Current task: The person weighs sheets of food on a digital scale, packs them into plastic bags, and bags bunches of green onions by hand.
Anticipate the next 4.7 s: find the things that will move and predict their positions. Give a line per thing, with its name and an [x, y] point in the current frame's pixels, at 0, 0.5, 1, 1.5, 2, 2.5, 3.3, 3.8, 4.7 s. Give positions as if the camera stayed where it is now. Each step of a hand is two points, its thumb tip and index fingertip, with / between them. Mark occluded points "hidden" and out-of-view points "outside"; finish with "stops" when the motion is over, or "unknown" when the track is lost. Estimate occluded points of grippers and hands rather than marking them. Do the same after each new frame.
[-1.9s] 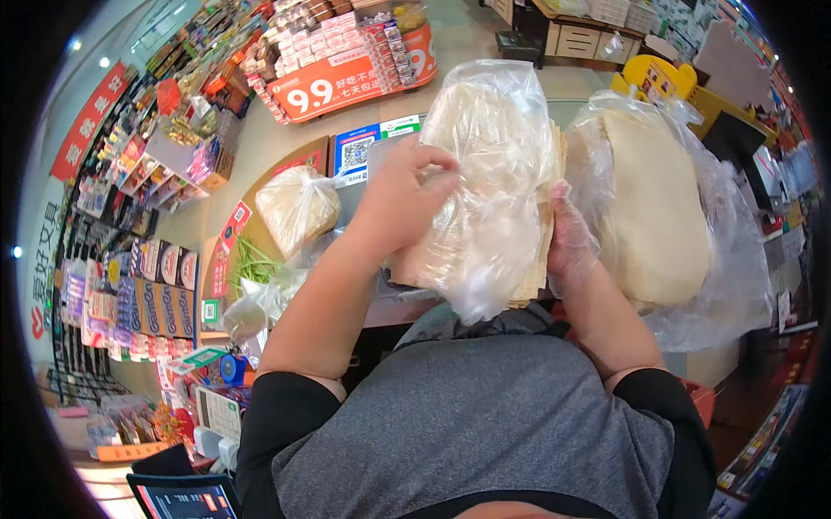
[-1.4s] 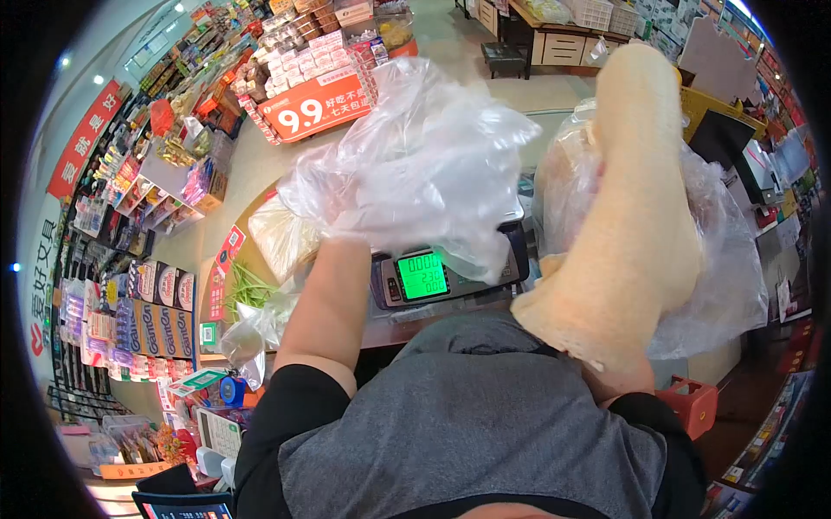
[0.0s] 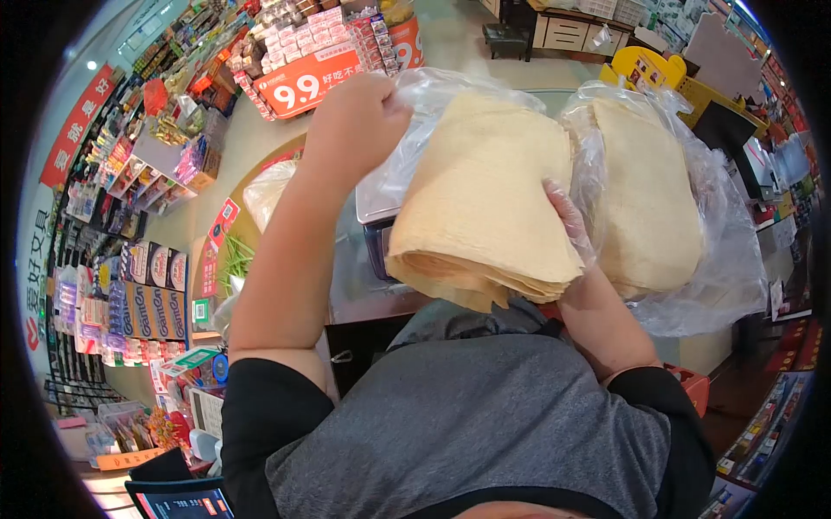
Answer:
folded stack of tofu sheets: [487, 201] [415, 124] [409, 139] [411, 151] [425, 165] [425, 165] [425, 165] [425, 165] [418, 145]
small clear plastic bag: [422, 110] [387, 152] [397, 166] [456, 154] [418, 158] [404, 172] [420, 170] [416, 162] [419, 161]
left hand: [407, 103]/[385, 101] [299, 265]/[309, 267] [323, 319]/[327, 310] [463, 154]/[468, 128] [486, 278]/[483, 265] [427, 295]/[415, 281] [343, 191]/[338, 197] [413, 207]/[408, 202] [387, 180]/[389, 196]
right hand: [542, 181]/[501, 177] [439, 134]/[425, 123] [493, 189]/[497, 185] [565, 272]/[602, 194] [436, 266]/[418, 228] [439, 210]/[443, 234] [511, 175]/[519, 183] [439, 212]/[424, 179] [476, 189]/[475, 224]

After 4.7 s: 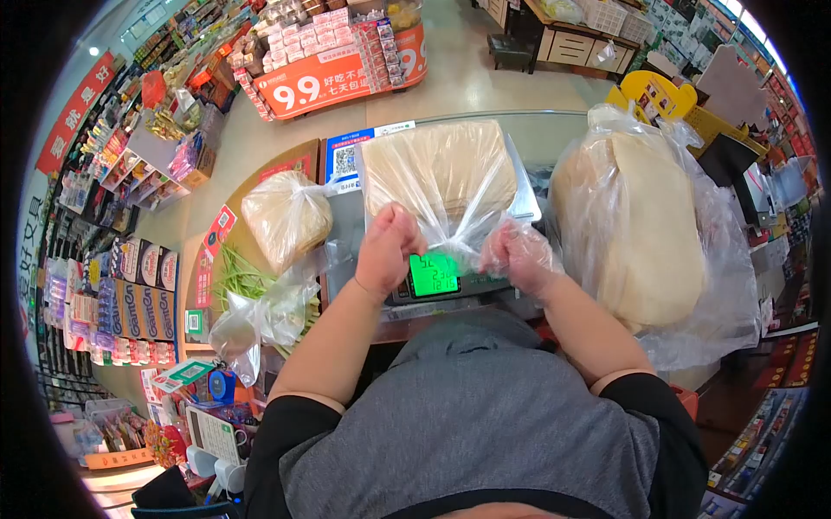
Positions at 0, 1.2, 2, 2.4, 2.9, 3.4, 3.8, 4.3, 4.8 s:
folded stack of tofu sheets: [439, 175] [436, 189] [436, 189] [436, 189] [412, 200] [376, 232] [267, 200] [277, 213] [277, 213]
small clear plastic bag: [441, 195] [436, 201] [436, 196] [438, 197] [405, 208] [368, 238] [259, 204] [271, 215] [271, 215]
small clear plastic bag: [260, 319] [260, 319] [260, 319] [260, 319] [260, 319] [260, 319] [260, 319] [260, 319] [279, 301]
left hand: [407, 213]/[408, 230] [443, 268]/[458, 252] [433, 245]/[442, 229] [434, 240]/[438, 238] [364, 246]/[361, 243] [355, 274]/[346, 254] [251, 227]/[247, 221] [245, 235]/[216, 236] [256, 283]/[256, 276]
right hand: [498, 228]/[494, 262] [421, 263]/[405, 236] [440, 242]/[439, 236] [453, 238]/[466, 235] [447, 197]/[447, 173] [405, 255]/[416, 228] [345, 239]/[342, 216] [504, 282]/[501, 264] [464, 332]/[451, 310]

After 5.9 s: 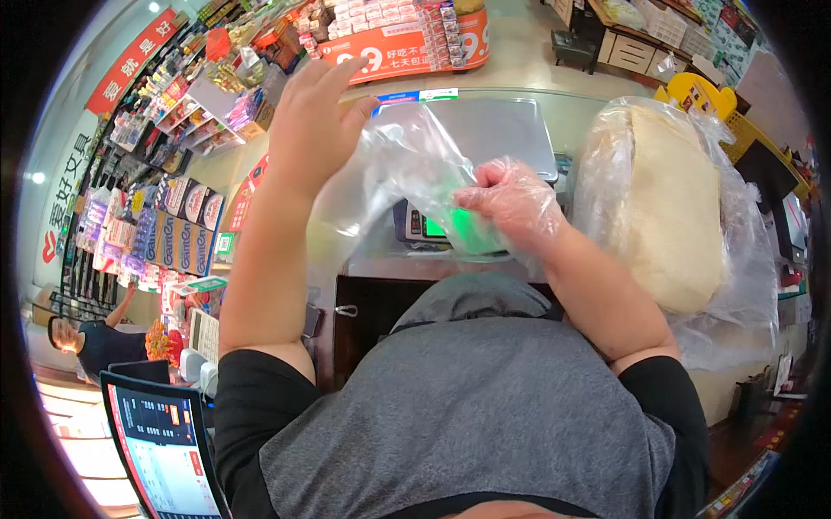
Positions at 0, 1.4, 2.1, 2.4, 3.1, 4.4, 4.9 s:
small clear plastic bag: [396, 175] [463, 236] [434, 224] [427, 213] [437, 219] [458, 250] [455, 255]
left hand: [374, 85]/[363, 72] [440, 214]/[448, 180] [437, 192]/[440, 177] [434, 174]/[440, 169] [449, 177]/[449, 190] [473, 227]/[468, 226] [457, 219]/[464, 222]
right hand: [457, 198]/[472, 211] [468, 227]/[479, 227] [478, 176]/[452, 139] [487, 159]/[444, 136] [464, 225]/[463, 214] [471, 214]/[473, 227] [476, 220]/[480, 231]

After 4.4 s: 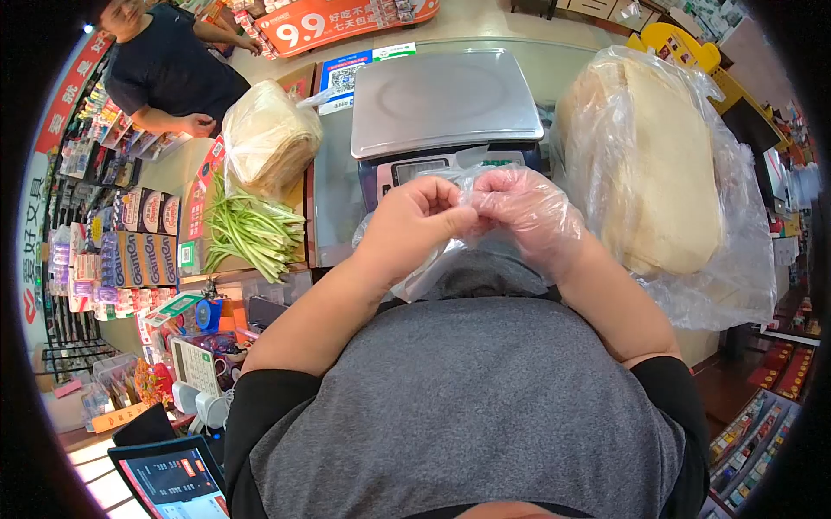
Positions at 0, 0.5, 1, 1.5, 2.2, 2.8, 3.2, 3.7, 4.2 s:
small clear plastic bag: [454, 240] [451, 248] [454, 260] [455, 257] [470, 191] [434, 133] [378, 27] [481, 77] [545, 81]
left hand: [472, 214]/[465, 212] [450, 204]/[458, 206] [449, 215]/[451, 222] [453, 215]/[455, 222] [463, 226]/[461, 173] [398, 113]/[392, 62] [220, 100]/[220, 84] [364, 158]/[360, 125] [636, 229]/[652, 199]
right hand: [469, 199]/[472, 213] [476, 205]/[480, 217] [467, 228]/[477, 232] [473, 227]/[479, 228] [472, 210]/[464, 179] [434, 182]/[428, 43] [618, 51]/[602, 17] [648, 268]/[662, 217] [683, 264]/[681, 224]

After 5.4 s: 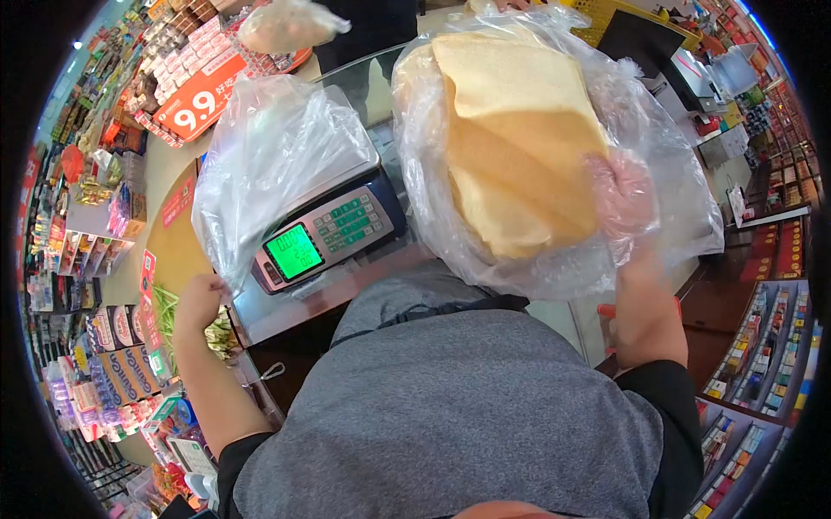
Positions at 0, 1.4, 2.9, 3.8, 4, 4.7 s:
folded stack of tofu sheets: [522, 130] [520, 144] [512, 131] [465, 120] [460, 114] [459, 26]
large clear plastic bag: [552, 156] [552, 156] [518, 154] [492, 153] [486, 147] [526, 142]
left hand: [219, 293]/[222, 292] [238, 284]/[240, 282] [444, 251]/[461, 241] [459, 276]/[479, 263] [461, 271]/[481, 251] [406, 280]/[412, 259]
right hand: [573, 180]/[572, 168] [589, 203]/[572, 192] [561, 207]/[549, 182] [556, 178]/[550, 170] [558, 181]/[553, 163] outside

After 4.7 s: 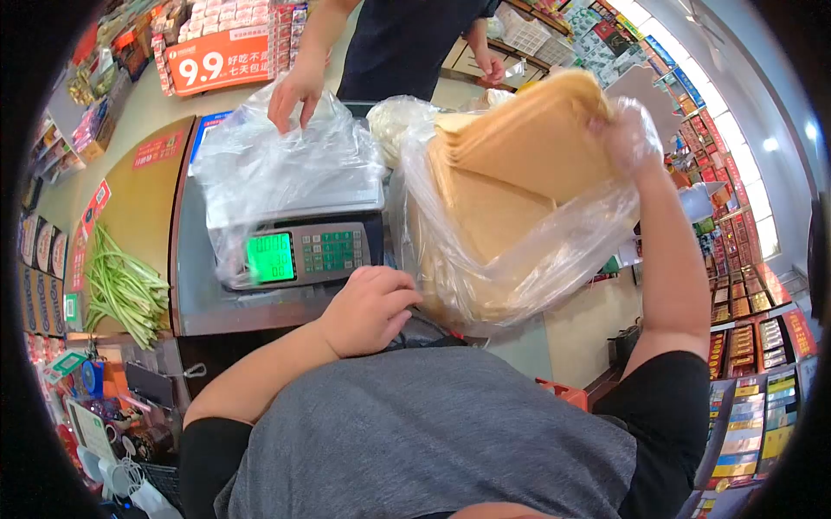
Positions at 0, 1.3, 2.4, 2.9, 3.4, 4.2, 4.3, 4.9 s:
small clear plastic bag: [288, 169] [288, 169] [288, 169] [288, 169] [288, 169] [288, 169] [288, 169] [290, 113]
folded stack of tofu sheets: [526, 136] [517, 249] [509, 207] [506, 222] [520, 316] [678, 301] [690, 271] [301, 158]
large clear plastic bag: [513, 234] [503, 253] [531, 258] [527, 266] [579, 273] [482, 237] stops
left hand: [403, 319]/[418, 301] [443, 186]/[444, 179] [473, 152]/[485, 147] [478, 181]/[493, 179] [530, 258]/[553, 226] [389, 222]/[402, 190] [351, 190]/[353, 155] [222, 180]/[230, 176]
right hand: [594, 124]/[597, 119] [576, 264]/[568, 252] [521, 175]/[510, 177] [500, 180]/[502, 175] [558, 318]/[541, 305] [688, 353]/[678, 318] [691, 329]/[683, 286] [346, 136]/[311, 141]

